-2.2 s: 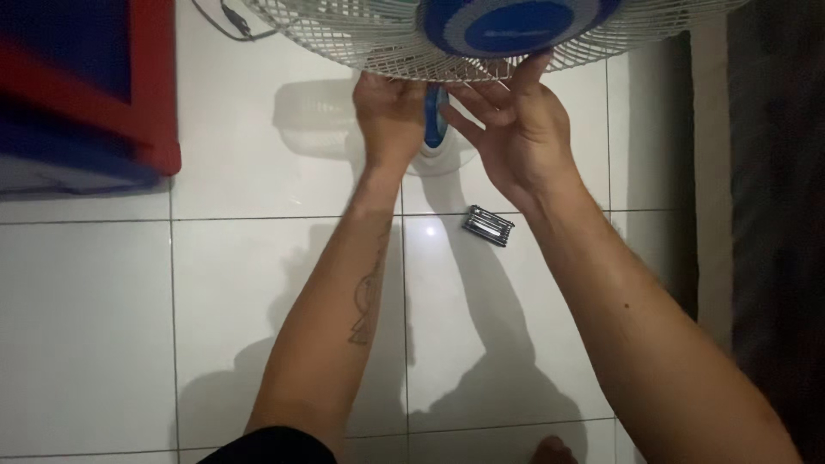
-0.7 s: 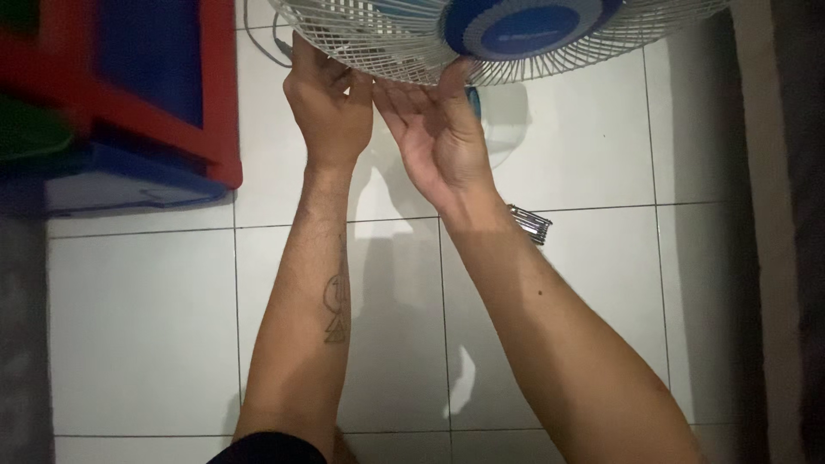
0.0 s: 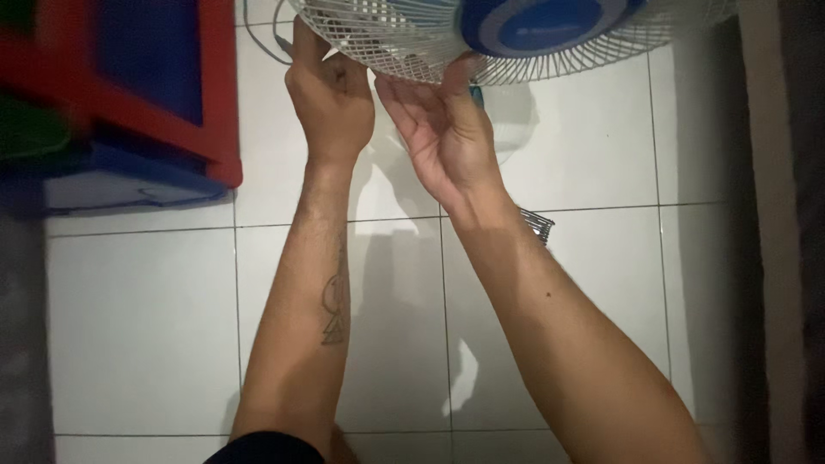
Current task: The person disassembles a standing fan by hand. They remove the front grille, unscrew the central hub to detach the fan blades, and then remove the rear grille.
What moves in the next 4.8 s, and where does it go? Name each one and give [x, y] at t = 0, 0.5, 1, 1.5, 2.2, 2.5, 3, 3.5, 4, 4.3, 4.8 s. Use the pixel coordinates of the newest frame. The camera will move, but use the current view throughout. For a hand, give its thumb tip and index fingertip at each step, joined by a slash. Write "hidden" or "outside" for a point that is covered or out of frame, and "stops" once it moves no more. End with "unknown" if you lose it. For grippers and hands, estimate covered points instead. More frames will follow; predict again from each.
white wire front fan grille with blue centre cap: [548, 19] [529, 34] [530, 48] [514, 46] [442, 28] [429, 23] [424, 26] [426, 30] stops
left hand: [355, 49]/[338, 8] [290, 14]/outside outside outside [335, 100]/[381, 76] [392, 101]/[455, 59] [397, 98]/[478, 58] [397, 95]/[469, 61] [389, 94]/[464, 57] [392, 94]/[463, 55] [383, 100]/[454, 61]
right hand: [469, 69]/[405, 57] [465, 90]/[414, 74] [474, 91]/[422, 66] [482, 92]/[409, 77] [475, 88]/[477, 69] outside [555, 18]/outside [528, 32]/[542, 1] [531, 28]/outside [533, 26]/outside [527, 30]/[534, 8]

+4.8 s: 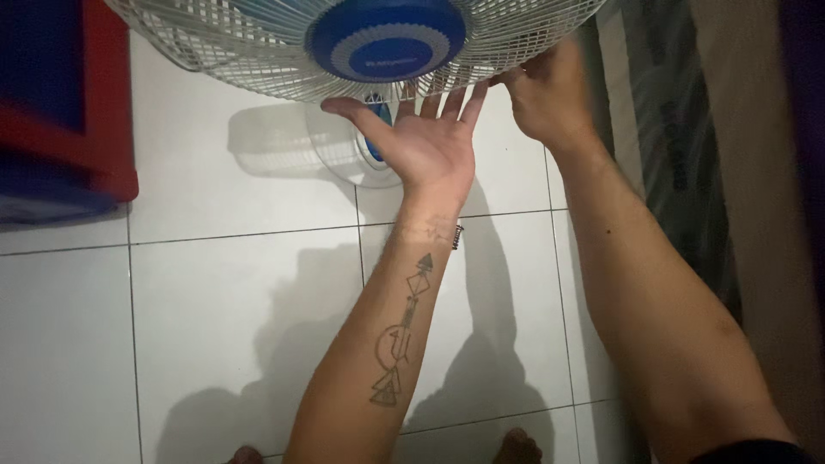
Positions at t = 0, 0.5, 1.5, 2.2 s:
white wire front fan grille with blue centre cap: [387, 39] [377, 36] [362, 24] [360, 3]
left hand: [332, 115]/[409, 77] [324, 113]/[424, 72] [323, 100]/[389, 77] [320, 85]/[391, 70]
right hand: [488, 56]/[495, 34] [487, 44]/[493, 23] [527, 26]/outside outside

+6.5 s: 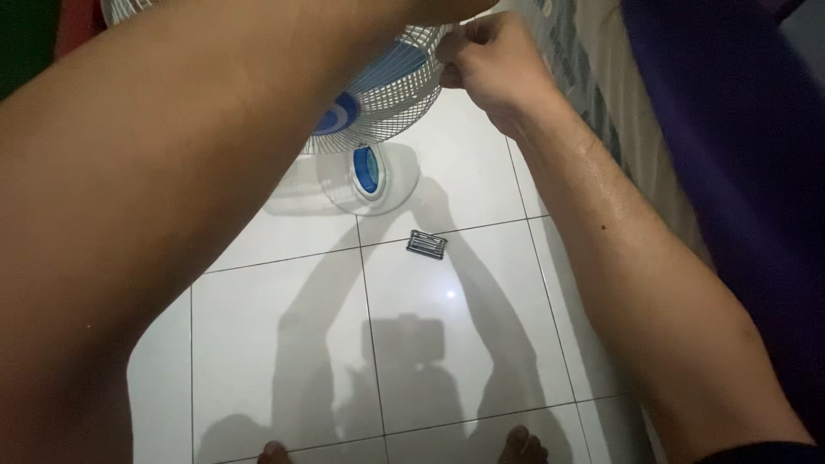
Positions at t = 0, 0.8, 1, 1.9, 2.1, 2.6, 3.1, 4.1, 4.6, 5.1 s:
white wire front fan grille with blue centre cap: [330, 111] [457, 159] [472, 171] [356, 222] [339, 231] [288, 260] [288, 263] [290, 265] [280, 277] [280, 277]
right hand: [444, 38]/[439, 56] [501, 77]/[489, 62] [522, 90]/[510, 72] [466, 137]/[492, 162] [455, 200]/[461, 192] [394, 243]/[390, 224] [389, 252]/[382, 235] [382, 257]/[376, 239] [371, 210]/[387, 197] [373, 58]/[359, 96]

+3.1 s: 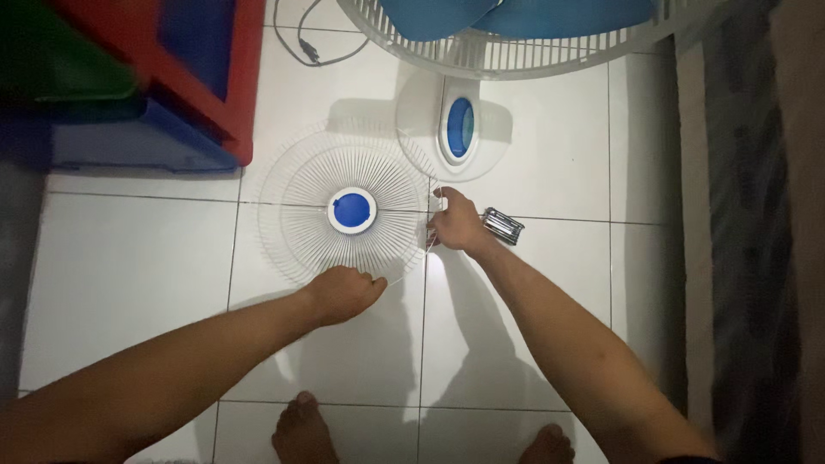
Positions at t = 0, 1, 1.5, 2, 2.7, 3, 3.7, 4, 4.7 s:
white wire front fan grille with blue centre cap: [351, 210] [347, 211] [347, 228] stops
left hand: [360, 295]/[365, 288] [360, 303]/[370, 292] [396, 306]/[377, 275] [474, 24]/[456, 17] outside outside outside outside outside
right hand: [443, 216]/[437, 195] [431, 218]/[426, 197] [437, 165]/[454, 153] outside/[497, 25] outside outside outside outside/[549, 1] outside

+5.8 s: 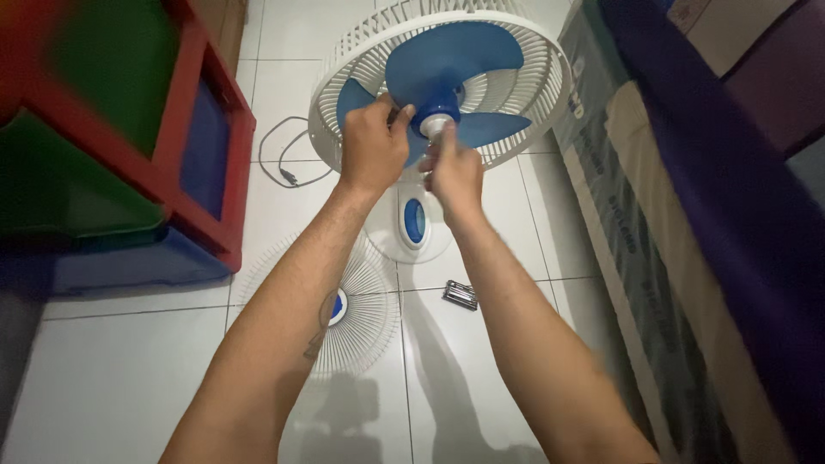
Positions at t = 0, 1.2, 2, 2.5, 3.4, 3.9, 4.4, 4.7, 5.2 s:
right hand: [451, 123]/[430, 148] [440, 124]/[435, 148] [452, 124]/[423, 145] [427, 137]/[446, 132] [454, 124]/[426, 144] [432, 132]/[444, 133] [425, 137]/[449, 125] [452, 126]/[424, 145] [439, 124]/[437, 143]

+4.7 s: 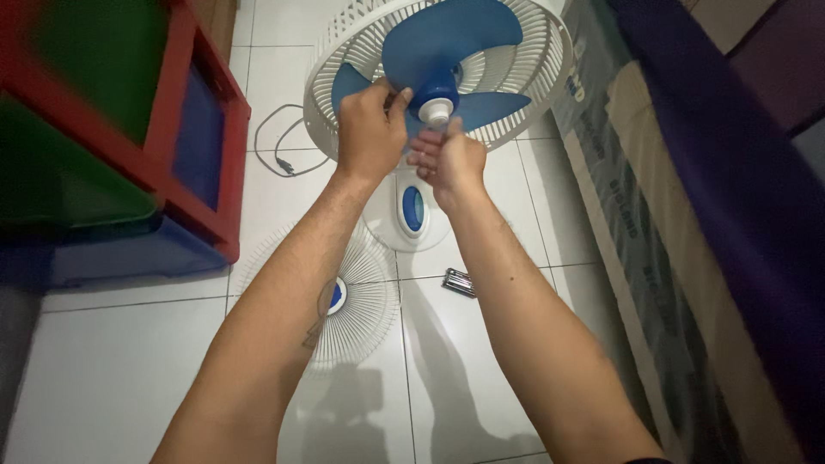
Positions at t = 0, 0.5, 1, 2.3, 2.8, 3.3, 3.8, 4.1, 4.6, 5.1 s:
right hand: [452, 109]/[423, 130] [439, 108]/[437, 128] [423, 116]/[447, 112] [424, 118]/[458, 105] [456, 110]/[429, 131] [429, 114]/[452, 116] [424, 118]/[459, 113] [447, 110]/[439, 132] [435, 113]/[459, 116] [458, 111]/[429, 129]

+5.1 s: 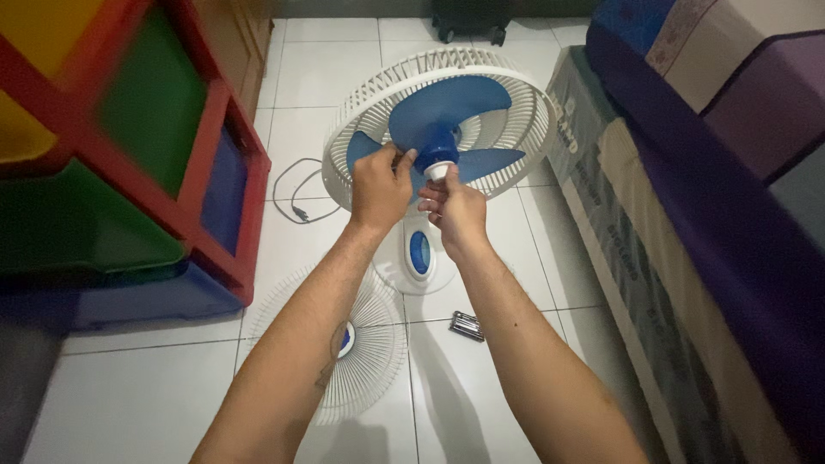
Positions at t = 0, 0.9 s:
white plastic blade hub nut: [440, 171] [529, 319]
right hand: [454, 167]/[429, 182] [528, 325]/[535, 315]

